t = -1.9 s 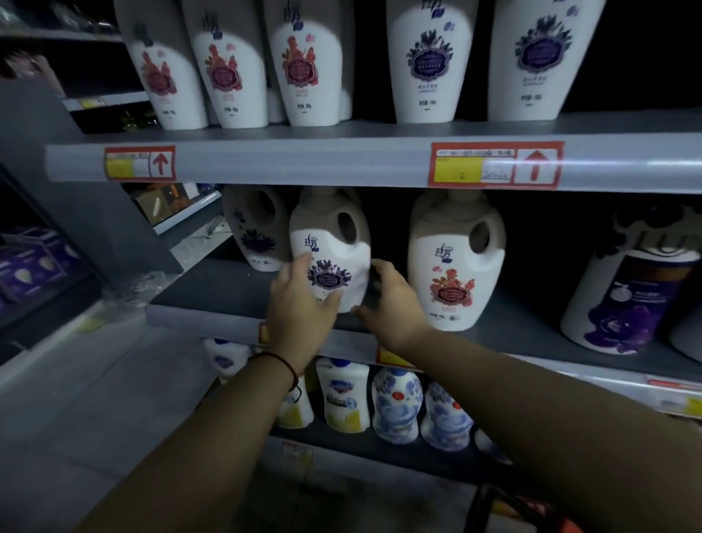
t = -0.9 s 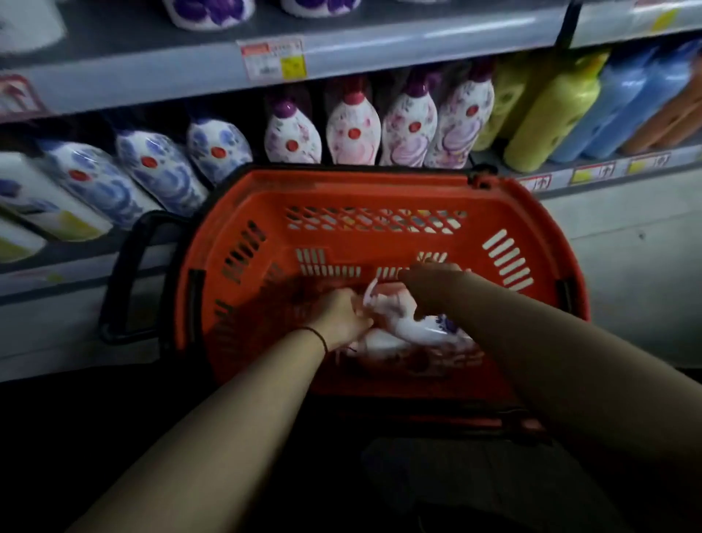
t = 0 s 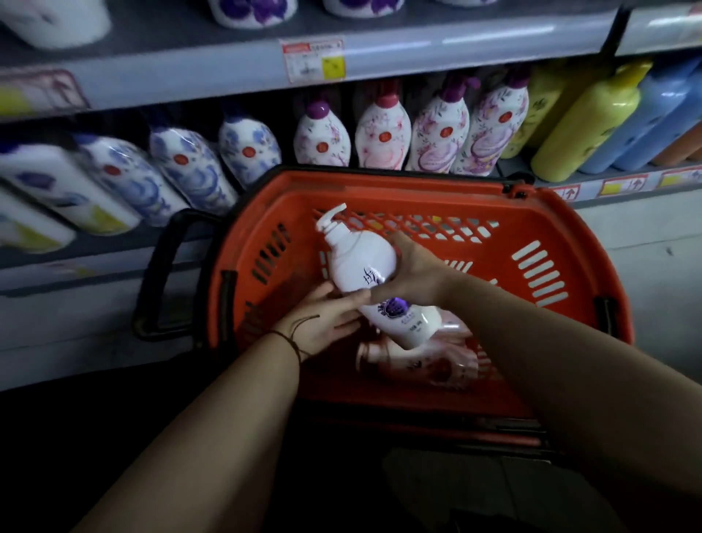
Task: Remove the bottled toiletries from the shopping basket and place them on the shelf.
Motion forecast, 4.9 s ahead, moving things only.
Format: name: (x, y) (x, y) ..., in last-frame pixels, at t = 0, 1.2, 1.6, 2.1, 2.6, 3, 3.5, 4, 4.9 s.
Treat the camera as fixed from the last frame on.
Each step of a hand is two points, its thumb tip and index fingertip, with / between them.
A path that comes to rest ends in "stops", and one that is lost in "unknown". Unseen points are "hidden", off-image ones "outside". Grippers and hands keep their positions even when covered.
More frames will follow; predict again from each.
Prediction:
white pump bottle with orange-red label: (417, 357) (417, 357) (417, 357) (417, 357) (417, 357) (417, 357) (417, 357) (399, 353) (399, 296)

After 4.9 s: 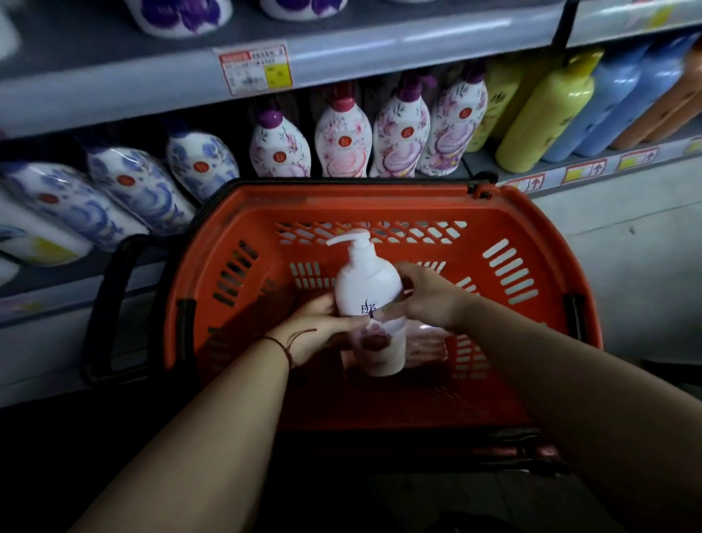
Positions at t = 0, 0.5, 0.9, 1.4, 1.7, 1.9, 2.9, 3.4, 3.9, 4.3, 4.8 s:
white pump bottle with orange-red label: (371, 308) (151, 113) hidden hidden hidden hidden hidden hidden hidden hidden hidden
peach pump bottle: (426, 335) (426, 335) (426, 335) (426, 335) (426, 335) (426, 335) (426, 335) (426, 335) (395, 289) (373, 275) hidden
left hand: (371, 327)/(371, 307) (108, 92)/(90, 85) unknown
right hand: (378, 321)/(379, 285) (186, 221)/(210, 138) unknown

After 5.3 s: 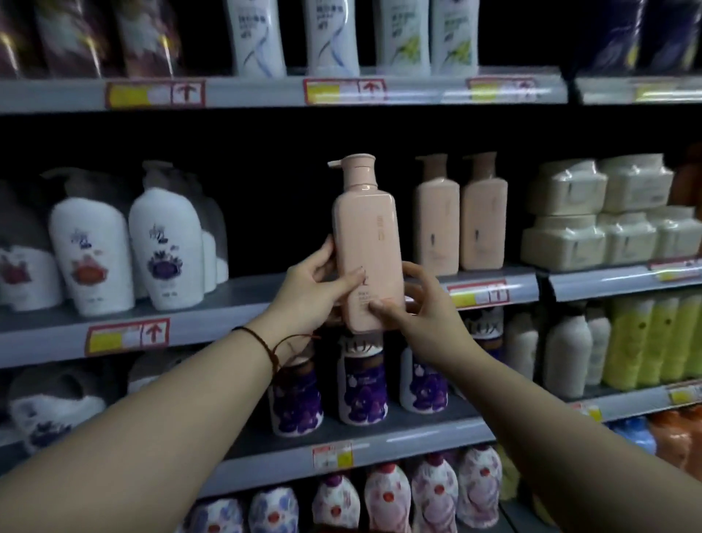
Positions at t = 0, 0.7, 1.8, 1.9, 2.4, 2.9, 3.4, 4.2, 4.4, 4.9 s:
peach pump bottle: (367, 255) (388, 228) hidden hidden hidden hidden hidden (388, 227) stops
peach pump bottle: outside outside outside outside outside outside outside (329, 359) (322, 254) (331, 230)
left hand: (363, 272)/(337, 230) (384, 244)/(363, 213) outside outside outside outside outside (333, 409)/(304, 320) (325, 294)/(297, 228) (335, 258)/(308, 213)
right hand: (374, 306)/(392, 268) (388, 262)/(404, 250) outside outside outside outside outside (334, 389)/(360, 351) (322, 271)/(346, 251) (339, 248)/(345, 232)

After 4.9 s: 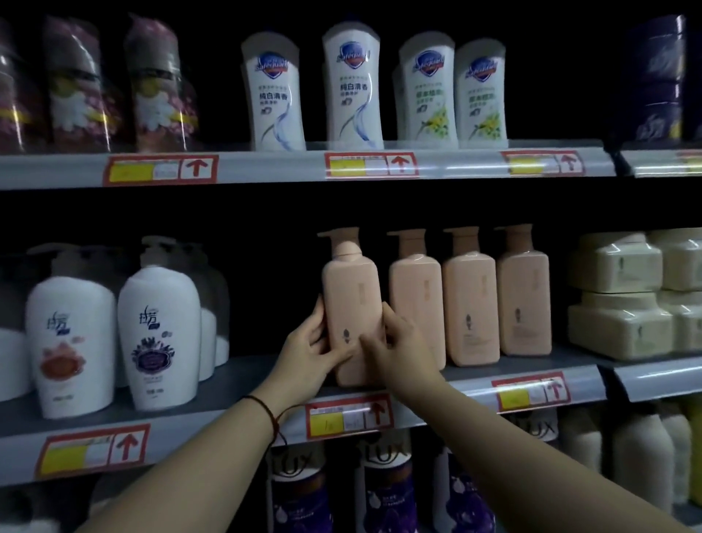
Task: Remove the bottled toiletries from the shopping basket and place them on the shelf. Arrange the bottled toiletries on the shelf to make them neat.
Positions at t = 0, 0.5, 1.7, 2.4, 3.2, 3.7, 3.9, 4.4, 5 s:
peach pump bottle: hidden hidden outside outside (292, 484) (285, 313) (290, 323) stops
left hand: (356, 347)/(324, 292) (361, 348)/(320, 298) outside outside outside/(256, 465) (269, 341)/(258, 292) (275, 351)/(265, 303) (264, 346)/(250, 309) (76, 376)/outside
right hand: (361, 334)/(367, 313) (375, 352)/(382, 341) outside outside outside/(331, 457) (271, 350)/(304, 318) (279, 356)/(306, 330) (298, 352)/(317, 311) (124, 377)/(193, 304)

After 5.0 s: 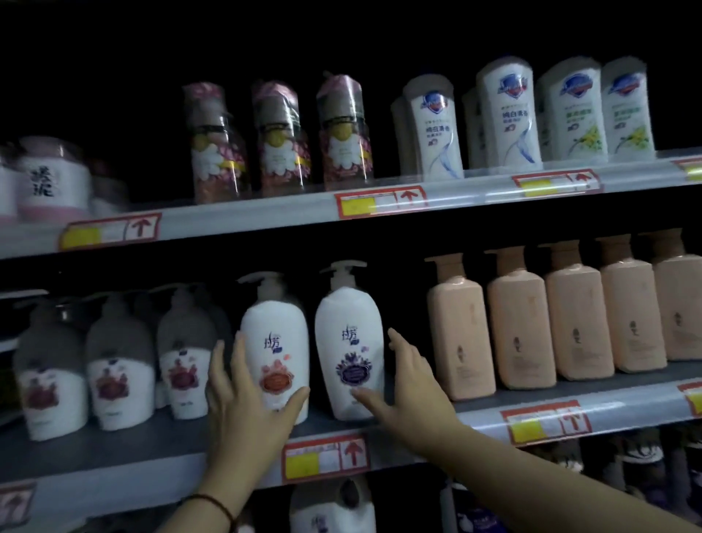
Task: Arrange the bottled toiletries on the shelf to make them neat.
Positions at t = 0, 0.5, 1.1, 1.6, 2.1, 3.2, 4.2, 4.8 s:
peach pump bottle: (521, 327) (521, 327) (521, 327) (521, 327) (518, 322) (514, 322) (507, 322) (507, 322)
peach pump bottle: (634, 313) (634, 313) (634, 313) (634, 313) (634, 313) (634, 313) (634, 313) (623, 303)
left hand: (307, 388)/(238, 331) (302, 399)/(228, 332) (297, 408)/(247, 342) (321, 404)/(285, 349) (496, 377)/(425, 310) (483, 378)/(421, 317) (572, 387)/(548, 362) (572, 386)/(540, 357)
right hand: (353, 388)/(388, 321) (325, 391)/(380, 312) (326, 391)/(377, 314) (345, 389)/(379, 324) (509, 358)/(550, 298) (506, 356)/(545, 297) (561, 359)/(602, 303) (614, 329)/(643, 294)

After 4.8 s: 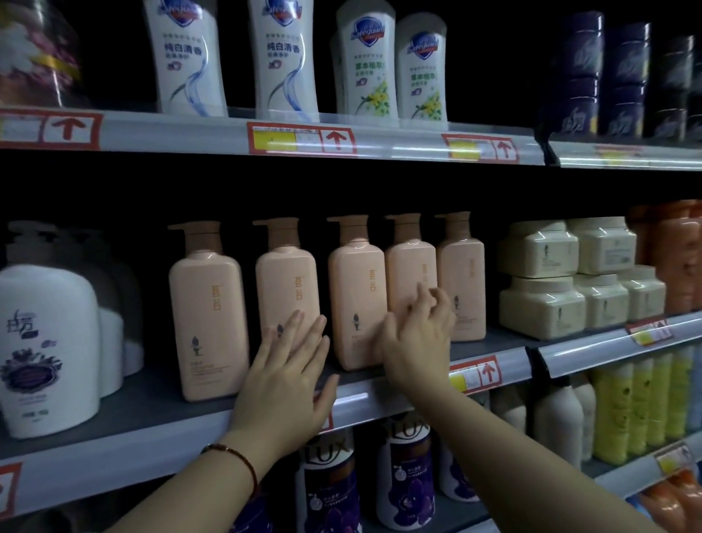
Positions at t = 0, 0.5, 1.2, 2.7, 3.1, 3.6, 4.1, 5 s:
peach pump bottle: (411, 286) (417, 286) (426, 292) (426, 292) (426, 292) (426, 292) hidden hidden
left hand: (331, 377)/(319, 344) (333, 377)/(322, 344) (334, 377)/(337, 336) outside/(193, 517) outside/(189, 519) outside/(179, 526) outside outside
right hand: (386, 313)/(419, 277) (397, 328)/(437, 274) (391, 324)/(420, 283) outside/(282, 493) outside/(265, 506) outside/(276, 502) outside/(100, 530) outside

